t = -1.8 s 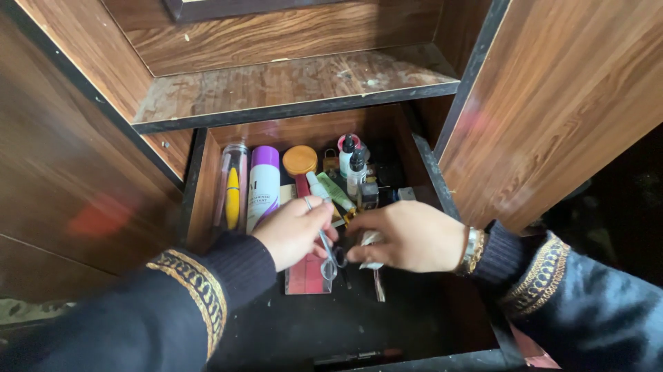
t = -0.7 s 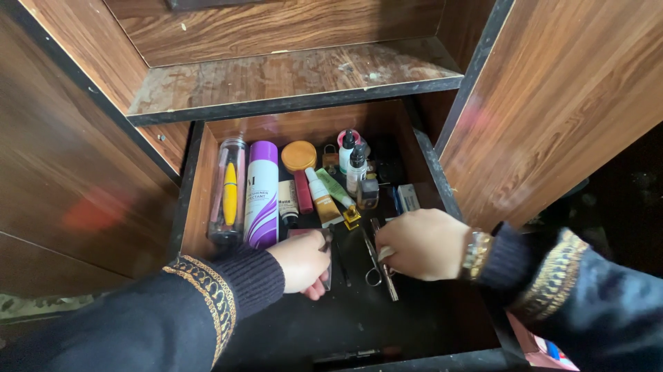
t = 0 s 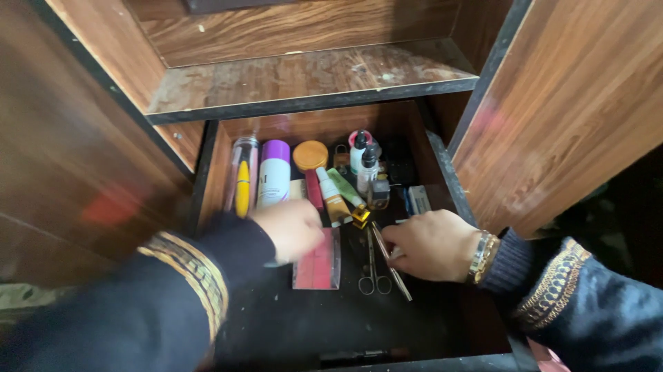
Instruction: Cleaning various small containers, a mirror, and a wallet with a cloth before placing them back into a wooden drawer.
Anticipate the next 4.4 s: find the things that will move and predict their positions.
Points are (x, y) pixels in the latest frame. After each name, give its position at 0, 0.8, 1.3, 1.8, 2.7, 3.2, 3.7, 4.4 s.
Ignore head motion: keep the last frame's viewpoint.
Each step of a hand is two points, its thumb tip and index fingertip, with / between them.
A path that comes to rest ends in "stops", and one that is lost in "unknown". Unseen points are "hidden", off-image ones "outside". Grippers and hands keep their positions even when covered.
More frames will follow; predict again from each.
long silver metal tool: (392, 263) (364, 256) (398, 191) (417, 94) (338, 150) (329, 149) (318, 154) (383, 96)
clear plastic tube of makeup pens: (242, 180) (247, 207) (253, 209) (310, 194) (308, 193) (305, 182) (299, 178) (290, 205)
white cleaning cloth: (396, 253) (390, 260) (412, 197) (429, 135) (404, 145) (396, 140) (385, 165) (448, 99)
left hand: (319, 235)/(315, 246) (261, 211)/(228, 186) (266, 233)/(247, 192) (292, 232)/(297, 171) (309, 230)/(300, 196) (312, 217)/(307, 170) (315, 210)/(300, 160) (316, 214)/(306, 178)
right hand: (389, 259)/(396, 251) (390, 271)/(383, 259) (388, 195)/(375, 182) (435, 78)/(433, 66) (379, 98)/(359, 106) (369, 106)/(372, 100) (352, 143)/(356, 117) (443, 45)/(426, 52)

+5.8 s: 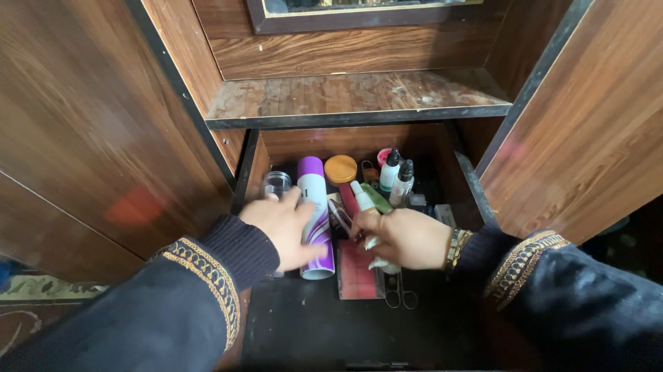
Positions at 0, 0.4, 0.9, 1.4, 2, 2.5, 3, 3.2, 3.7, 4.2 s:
small metal scissors: (400, 289) (400, 289) (400, 289) (397, 274) (407, 271) (438, 298) (438, 298) (438, 298) hidden hidden
long silver metal tool: (343, 219) (327, 214) (327, 214) (327, 214) (327, 214) hidden hidden hidden hidden hidden
clear plastic tube of makeup pens: (275, 196) (275, 181) (288, 188) (288, 188) (288, 188) (288, 188) (288, 188) (288, 188) (288, 188) hidden
purple and white spray can: (315, 217) (306, 219) (303, 207) (304, 200) (319, 189) (319, 189) (319, 189) (319, 189) (319, 189) hidden
white cleaning cloth: (379, 253) (379, 266) (385, 248) (421, 302) (436, 285) outside (613, 316) (599, 290) (552, 240) (450, 207)
wooden drawer with lock: (368, 267) (368, 267) (368, 267) (368, 267) (368, 267) (366, 265) (378, 258) (372, 241) (356, 210) (349, 180)
left hand: (327, 248)/(310, 209) (286, 220)/(308, 197) (317, 283)/(336, 251) (317, 282)/(326, 249) (330, 270)/(340, 231) (356, 329)/(361, 254) (363, 356)/(387, 265) (350, 316)/(360, 239) (346, 227)/(330, 176) (359, 208)/(330, 168)
right hand: (369, 250)/(354, 234) (372, 268)/(340, 249) (381, 252)/(368, 249) (418, 315)/(391, 298) (424, 296)/(404, 281) outside/(545, 360) (557, 354)/(571, 303) (545, 317)/(559, 277) (506, 235)/(554, 231) (430, 212)/(464, 163)

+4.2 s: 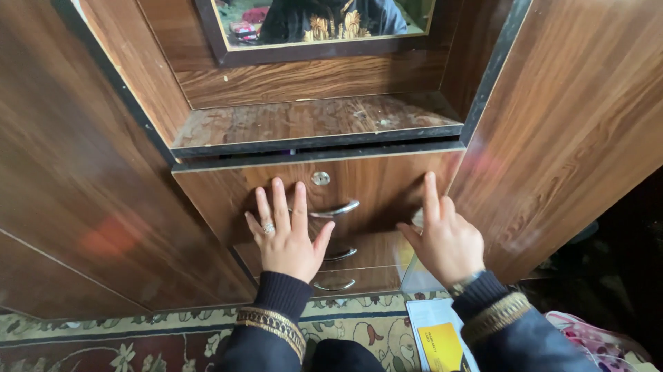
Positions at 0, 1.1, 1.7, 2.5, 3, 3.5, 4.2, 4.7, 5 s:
white cleaning cloth: (418, 218) (400, 257) (394, 120) (346, 100) (321, 100) (227, 121) (228, 149) (235, 130) (204, 124)
left hand: (332, 223)/(301, 185) (305, 277)/(296, 239) (262, 224)/(237, 186) (225, 195)/(212, 145) (220, 197)/(190, 150) (219, 199)/(188, 153) (230, 195)/(187, 152) (236, 190)/(195, 149) (219, 191)/(192, 150)
right hand: (402, 224)/(428, 175) (413, 246)/(402, 238) (412, 123)/(405, 115) (325, 126)/(338, 128) (334, 122)/(314, 115) (250, 122)/(227, 127) (240, 151)/(235, 147) (243, 142)/(238, 130) (197, 128)/(206, 115)

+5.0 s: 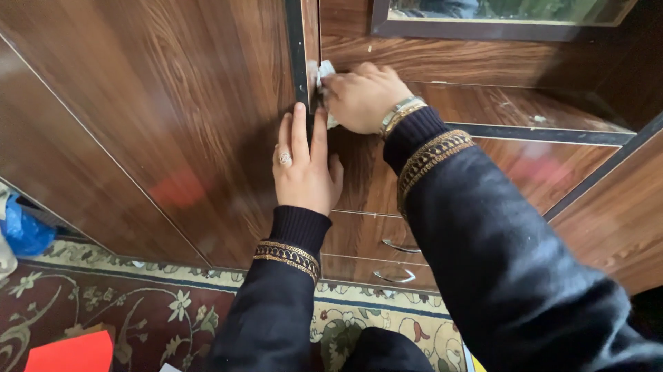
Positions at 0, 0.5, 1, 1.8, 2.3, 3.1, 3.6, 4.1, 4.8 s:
white cleaning cloth: (326, 88) (453, 88) (325, 86) (573, 104) (452, 78) (600, 95) (577, 82) (548, 80) (519, 81)
left hand: (327, 158)/(320, 112) (318, 156)/(320, 112) (323, 167)/(321, 113) (435, 149)/(429, 108) (431, 150)/(427, 111) stops
right hand: (325, 91)/(325, 80) (465, 103)/(466, 99) (333, 89)/(338, 85) (578, 123)/(574, 139) (449, 96)/(459, 107) (560, 95)/(587, 152) (529, 92)/(557, 121) (531, 93)/(540, 110) (503, 109)/(510, 114)

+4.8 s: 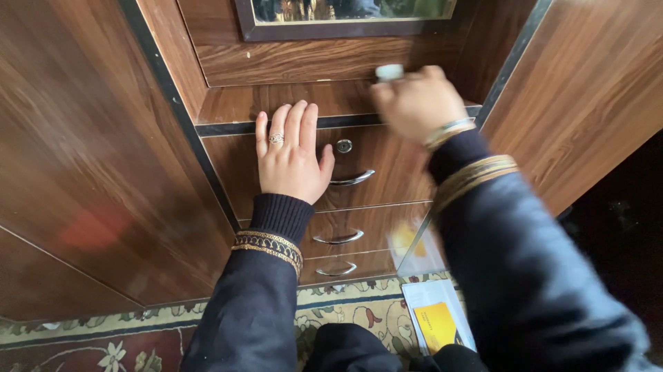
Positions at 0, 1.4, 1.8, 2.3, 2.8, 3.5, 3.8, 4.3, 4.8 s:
white cleaning cloth: (390, 72) (472, 202) (433, 226) (404, 345) outside outside outside outside outside
left hand: (325, 146)/(314, 108) (387, 143)/(366, 106) (377, 163)/(371, 116) outside outside outside outside outside outside
right hand: (382, 98)/(390, 102) (483, 209)/(465, 195) (443, 231)/(427, 221) (410, 351)/(399, 339) outside outside outside stops

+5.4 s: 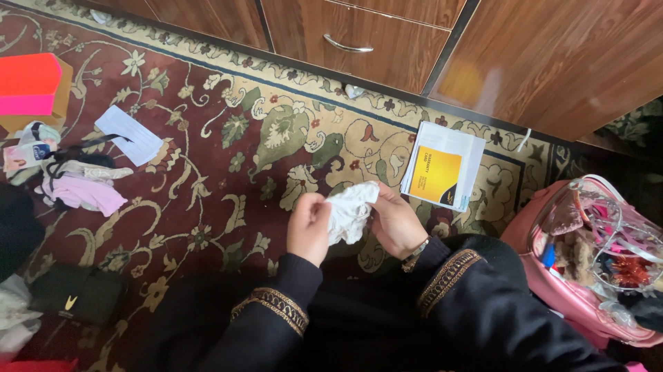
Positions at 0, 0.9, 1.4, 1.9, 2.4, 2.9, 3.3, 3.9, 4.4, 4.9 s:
white cleaning cloth: (350, 212) (346, 207) (342, 209) (347, 216) (330, 208) (314, 204) (242, 210) (234, 217) (296, 197) (338, 189)
black wallet with gold clasp: (79, 295) (79, 295) (79, 295) (79, 295) (79, 295) (79, 295) (79, 295) (87, 288) (150, 199) (350, 181)
left hand: (326, 204)/(325, 201) (333, 199)/(336, 198) (323, 192)/(322, 185) (353, 212)/(337, 191) (350, 213)/(330, 193) (314, 195)/(308, 187) (219, 201)/(216, 195) (120, 281)/(77, 324) (171, 209)/(145, 211) (352, 226)/(328, 188)
right hand: (362, 192)/(355, 187) (348, 204)/(346, 200) (350, 208)/(347, 207) (354, 213)/(347, 203) (344, 201)/(337, 200) (315, 201)/(313, 195) (238, 198)/(233, 195) (241, 204)/(237, 201) (305, 185)/(306, 180) (323, 234)/(307, 207)

